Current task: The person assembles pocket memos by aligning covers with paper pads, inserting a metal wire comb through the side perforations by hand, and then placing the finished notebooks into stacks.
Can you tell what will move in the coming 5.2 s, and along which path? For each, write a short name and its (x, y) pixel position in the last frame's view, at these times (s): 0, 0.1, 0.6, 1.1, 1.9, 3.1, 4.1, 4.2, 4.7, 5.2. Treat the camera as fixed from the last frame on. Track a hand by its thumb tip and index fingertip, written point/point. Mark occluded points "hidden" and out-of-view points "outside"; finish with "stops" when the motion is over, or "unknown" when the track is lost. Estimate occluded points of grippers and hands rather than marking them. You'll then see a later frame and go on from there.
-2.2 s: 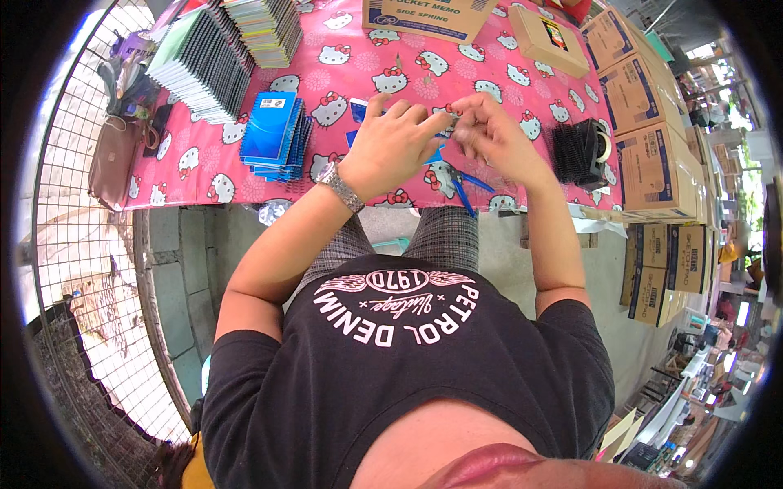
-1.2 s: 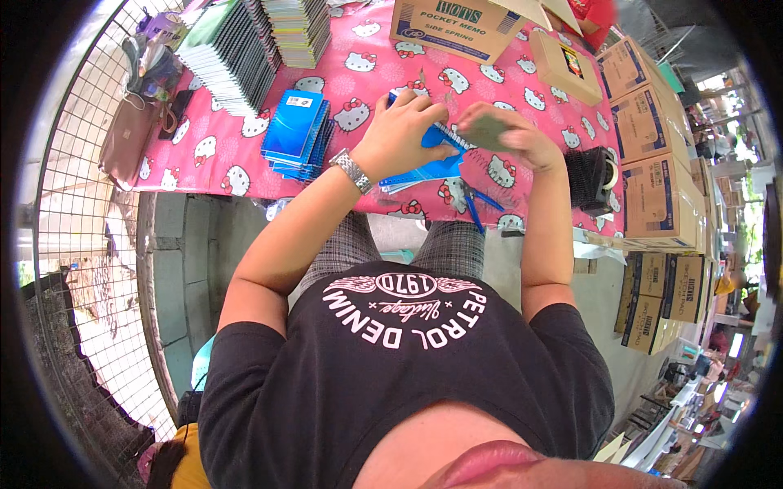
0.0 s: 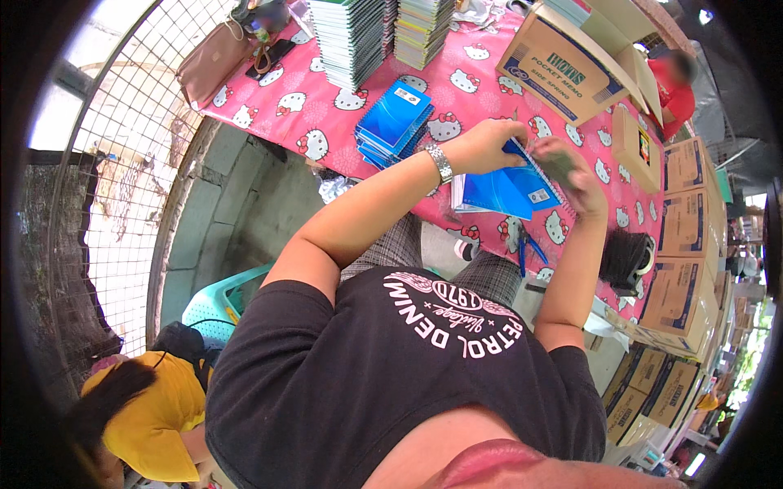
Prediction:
blue pocket memo notebook: (520, 181) (521, 179) (522, 167) (526, 137) (422, 92) (404, 113) stops
blue pocket memo notebook: (487, 198) (487, 198) (487, 198) (487, 198) (487, 198) (513, 163) (504, 166) (505, 164) (522, 170) (506, 153)
dark green rubber pad: (557, 164) (552, 170) hidden hidden (557, 205) (557, 205) (557, 205) (557, 205) (557, 205) (576, 161)
black spiral binding coil: (537, 170) (539, 168) (522, 158) (527, 136) hidden (423, 127) stops
black spiral binding coil: hidden hidden hidden hidden hidden hidden (558, 204) (555, 198) (577, 211) hidden
left hand: (522, 166)/(524, 145) (522, 158)/(524, 140) (503, 158)/(504, 143) (500, 151)/(502, 139) (442, 68)/(442, 70) (527, 180)/(531, 170) (527, 186)/(527, 175) (528, 186)/(532, 174) (541, 201)/(540, 188) (534, 182)/(530, 155)
right hand: (563, 169)/(542, 151) (544, 173)/(541, 161) (541, 171)/(557, 152) (508, 156)/(516, 153) (605, 215)/(607, 214) (604, 223)/(606, 217) (546, 204)/(550, 188) (545, 203)/(548, 186) (565, 183)/(566, 174) (588, 170)/(574, 142)

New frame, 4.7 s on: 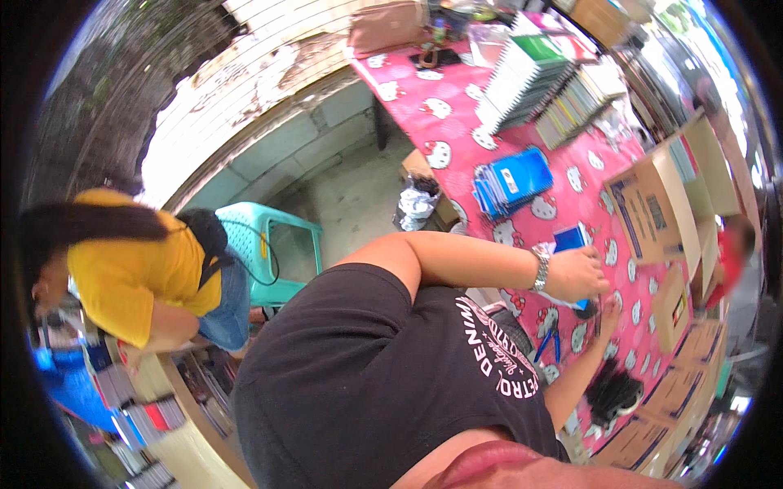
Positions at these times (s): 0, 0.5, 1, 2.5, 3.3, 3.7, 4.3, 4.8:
blue pocket memo notebook: (576, 262) (565, 246) (568, 247) (567, 258) (576, 262) (580, 261) (572, 196) (509, 167)
dark green rubber pad: (587, 309) (620, 272) (616, 286) (603, 268) (598, 292) stops
black spiral binding coil: (598, 315) hidden hidden (580, 253) (589, 249) (587, 251) (577, 178) (495, 150)
left hand: (582, 292)/(585, 281) (581, 275)/(587, 252) (577, 275)/(585, 250) (571, 256)/(575, 230) (570, 237)/(571, 224) (558, 239)/(562, 228) (547, 183)/(548, 170) (496, 162)/(494, 154)
right hand: (599, 288)/(603, 281) (626, 282)/(623, 256) (619, 281)/(605, 250) (608, 269)/(594, 239) (544, 321)/(556, 316) (558, 262)/(578, 253) (580, 287)/(585, 278) (583, 333)/(590, 336)

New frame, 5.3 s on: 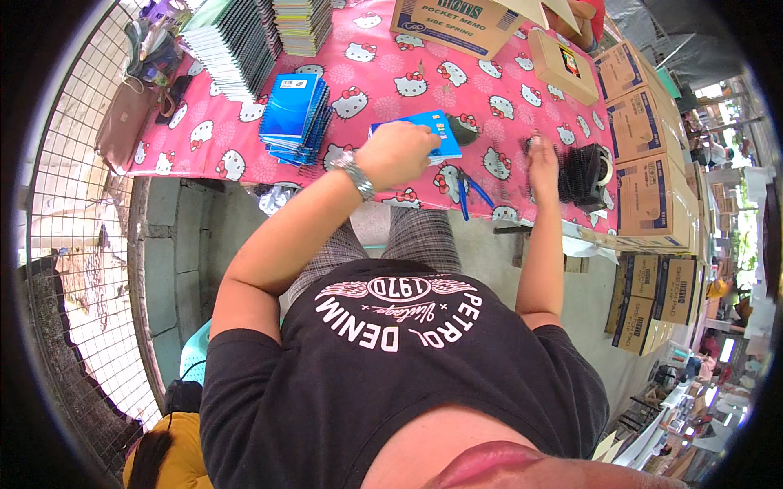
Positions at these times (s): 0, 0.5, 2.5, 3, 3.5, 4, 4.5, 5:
blue pocket memo notebook: (416, 137) (411, 120) (430, 119) (437, 128) (435, 130) (439, 115) (425, 114) (433, 82)
dark green rubber pad: (464, 131) (464, 131) (509, 115) (483, 113) (470, 113) (472, 131) (470, 134) (469, 138)
black spiral binding coil: (529, 165) (478, 134) (469, 138) (448, 130) (444, 121) (439, 99) (423, 100) (435, 77)
left hand: (423, 159)/(429, 148) (437, 132)/(431, 121) (436, 139)/(425, 116) (438, 144)/(433, 114) (421, 124)/(424, 104) (418, 104)/(412, 95) (412, 105)/(407, 102) (408, 109)/(411, 93)
right hand: (527, 148)/(528, 137) (466, 134)/(464, 120) (509, 113)/(481, 98) (488, 132)/(462, 117) (480, 117)/(454, 106) (460, 120)/(470, 115) (423, 114)/(430, 88) (415, 108)/(421, 105)

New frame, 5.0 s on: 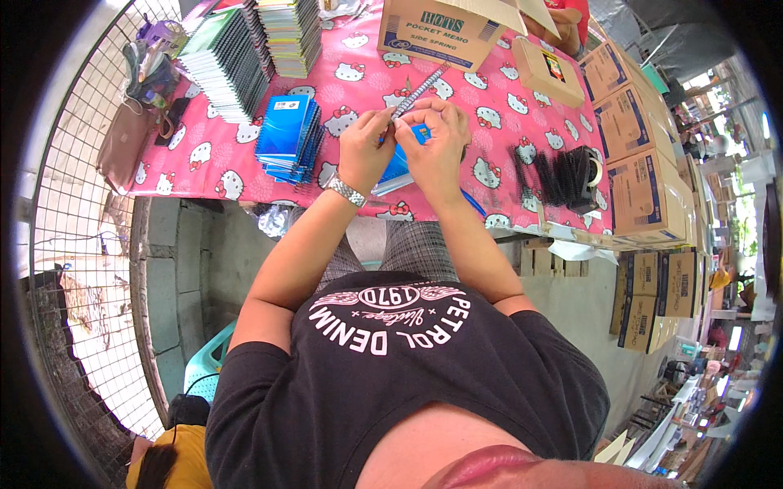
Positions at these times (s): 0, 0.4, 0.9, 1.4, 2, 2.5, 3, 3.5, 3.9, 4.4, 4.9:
blue pocket memo notebook: (414, 98) (318, 103) (285, 125) stops
blue pocket memo notebook: (399, 164) (399, 164) (399, 164) (413, 149) (407, 129) (406, 131) (408, 125) (428, 144) (426, 145) (428, 142) (425, 120)
dark green rubber pad: (455, 149) (452, 153) (452, 153) (452, 153) (452, 153) (452, 153) (466, 120) (475, 130) (456, 122) (434, 120) (452, 143)
black spiral binding coil: (417, 93) (367, 107) (306, 130) stops
black spiral binding coil: hidden hidden (522, 157) (471, 141) (467, 148) (462, 152) (446, 145) (439, 137) (434, 135) (435, 130) (426, 108)
left hand: (394, 125)/(395, 109) (336, 71)/(335, 57) (408, 145)/(409, 128) (413, 167)/(415, 158) (425, 142)/(426, 130) (437, 153)/(439, 137) (428, 150)/(419, 127) (415, 141)/(413, 118) (414, 139)/(413, 118) (415, 132)/(410, 112) (405, 121)/(403, 113)
right hand: (399, 124)/(405, 121) (450, 115)/(452, 109) (503, 163)/(507, 156) (463, 143)/(458, 129) (454, 150)/(448, 134) (453, 152)/(456, 133) (466, 140)/(452, 122) (477, 143)/(449, 121) (462, 134)/(437, 111) (450, 136)/(440, 122) (456, 116)/(463, 102)

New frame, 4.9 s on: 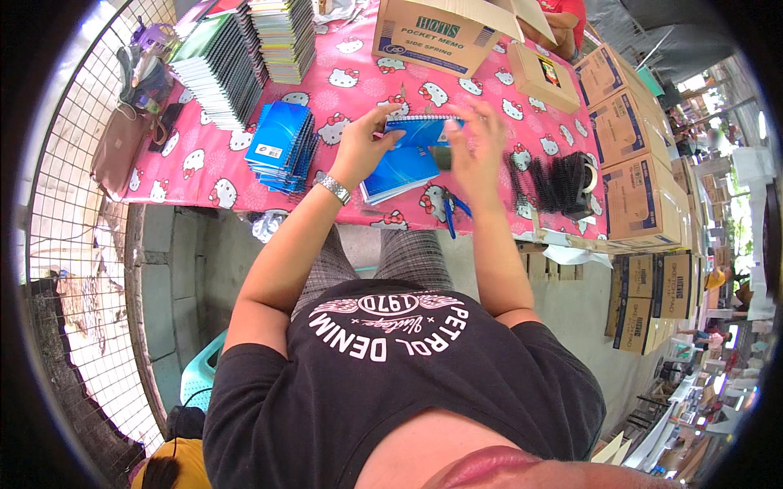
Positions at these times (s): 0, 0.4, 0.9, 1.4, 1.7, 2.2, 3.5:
blue pocket memo notebook: (422, 131) (421, 113) (289, 101) (281, 129) stops
blue pocket memo notebook: (399, 170) (399, 170) (399, 170) (399, 170) (407, 161) (401, 146) (419, 144)
dark green rubber pad: (443, 158) (443, 158) (443, 158) (443, 158) (443, 158) (443, 158) (460, 150)
black spiral binding coil: (423, 117) (424, 108) (265, 94) (261, 125) stops
black spiral binding coil: hidden hidden hidden hidden (524, 180) (455, 149) (457, 173)
left hand: (402, 129)/(399, 121) (395, 130)/(395, 117) (273, 115)/(264, 104) (383, 154)/(380, 139) (413, 182)/(416, 170) (419, 152)/(414, 141) (428, 171)/(417, 147)
right hand: (453, 126)/(460, 111) (400, 133)/(407, 129) (472, 126)/(475, 121) (517, 177)/(521, 169) (516, 160)/(515, 147) (448, 153)/(445, 137) (465, 158)/(445, 147)

